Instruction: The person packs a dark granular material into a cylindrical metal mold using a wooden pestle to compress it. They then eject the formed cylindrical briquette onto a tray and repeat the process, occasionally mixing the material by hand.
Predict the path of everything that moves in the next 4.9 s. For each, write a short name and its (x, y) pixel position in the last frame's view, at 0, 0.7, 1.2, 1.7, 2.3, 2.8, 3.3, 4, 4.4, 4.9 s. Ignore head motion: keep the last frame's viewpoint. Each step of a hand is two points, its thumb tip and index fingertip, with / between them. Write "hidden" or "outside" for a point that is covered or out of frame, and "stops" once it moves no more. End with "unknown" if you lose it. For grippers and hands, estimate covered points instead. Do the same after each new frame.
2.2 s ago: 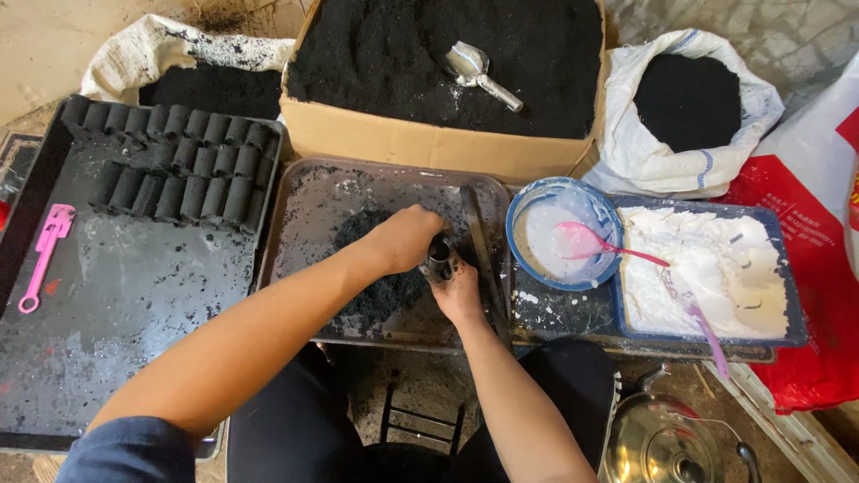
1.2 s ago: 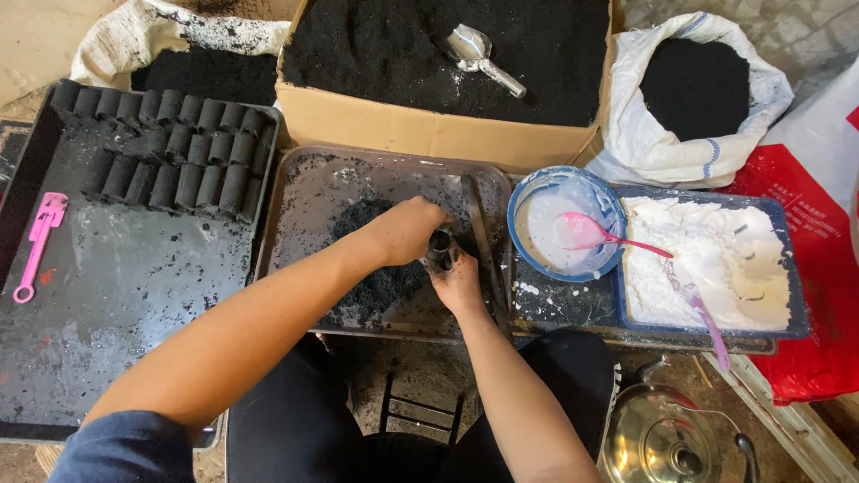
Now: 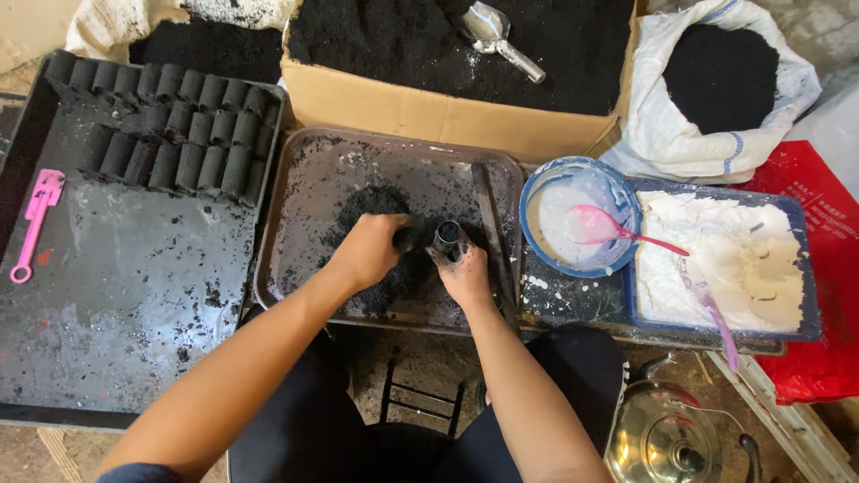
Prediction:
cylindrical metal mold: (450, 239) (449, 239) (450, 238) (451, 240) (439, 242) (439, 246) (442, 241) (438, 240) (427, 242) (442, 242)
left hand: (406, 244)/(417, 230) (444, 225)/(464, 207) (443, 234)/(461, 206) (458, 249)/(461, 232) (446, 248)/(449, 234) (450, 252)/(453, 236) (451, 250)/(450, 233) (445, 251)/(449, 232) (438, 254)/(447, 234) (454, 255)/(454, 232)
right hand: (430, 247)/(442, 238) (465, 240)/(455, 235) (445, 240)/(447, 232) (441, 255)/(446, 243) (477, 233)/(491, 229) (429, 238)/(456, 234) (455, 233)/(471, 222) (462, 223)/(470, 225) (448, 229)/(449, 234) (489, 255)/(485, 246)

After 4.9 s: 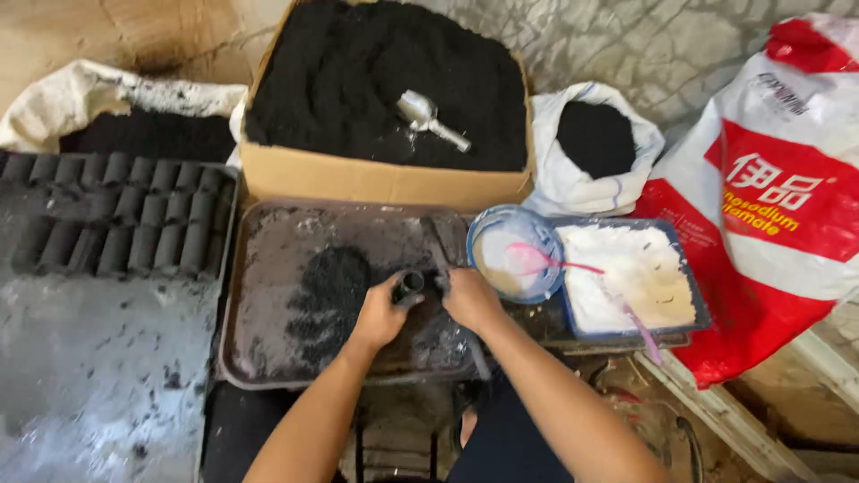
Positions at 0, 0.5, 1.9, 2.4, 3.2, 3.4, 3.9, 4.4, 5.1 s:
long blackened wooden pestle: (455, 295) (455, 295) (517, 235) (518, 243) (488, 237) (488, 235) (476, 227) (469, 214) (516, 249)
left hand: (421, 296)/(418, 276) (425, 299)/(420, 279) (433, 284)/(428, 279) (429, 280)/(423, 282) (423, 280)/(423, 280) (421, 276)/(423, 278) (422, 281)/(422, 282) (424, 281)/(420, 285) (431, 270)/(423, 284)
right hand: (450, 291)/(446, 285) (467, 340)/(461, 343) (502, 226)/(500, 218) (485, 263)/(470, 238) (515, 220)/(471, 206) (494, 241)/(460, 211) (441, 208)/(471, 190) (445, 198)/(470, 182) (505, 226)/(503, 232)

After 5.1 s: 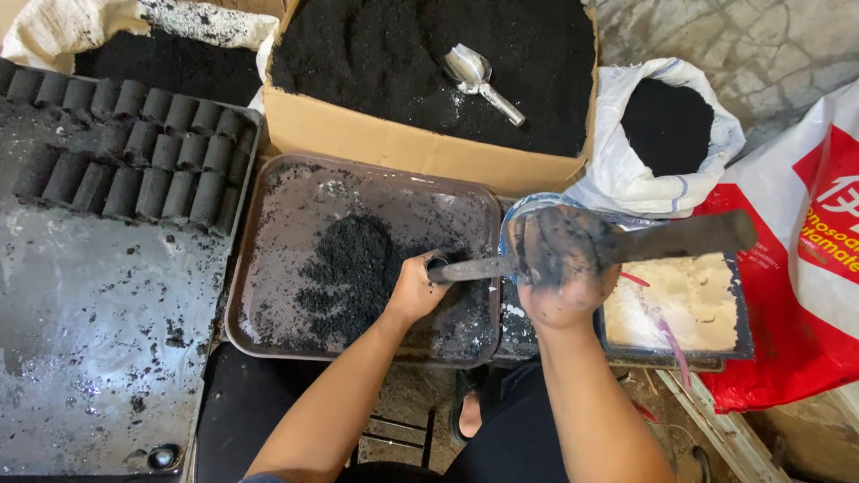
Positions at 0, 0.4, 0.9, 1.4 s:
long blackened wooden pestle: (564, 255) (554, 253) (542, 239) (526, 233)
right hand: (566, 237)/(561, 244) (549, 237)/(535, 250) (541, 219)/(539, 229) (511, 228)/(525, 211)

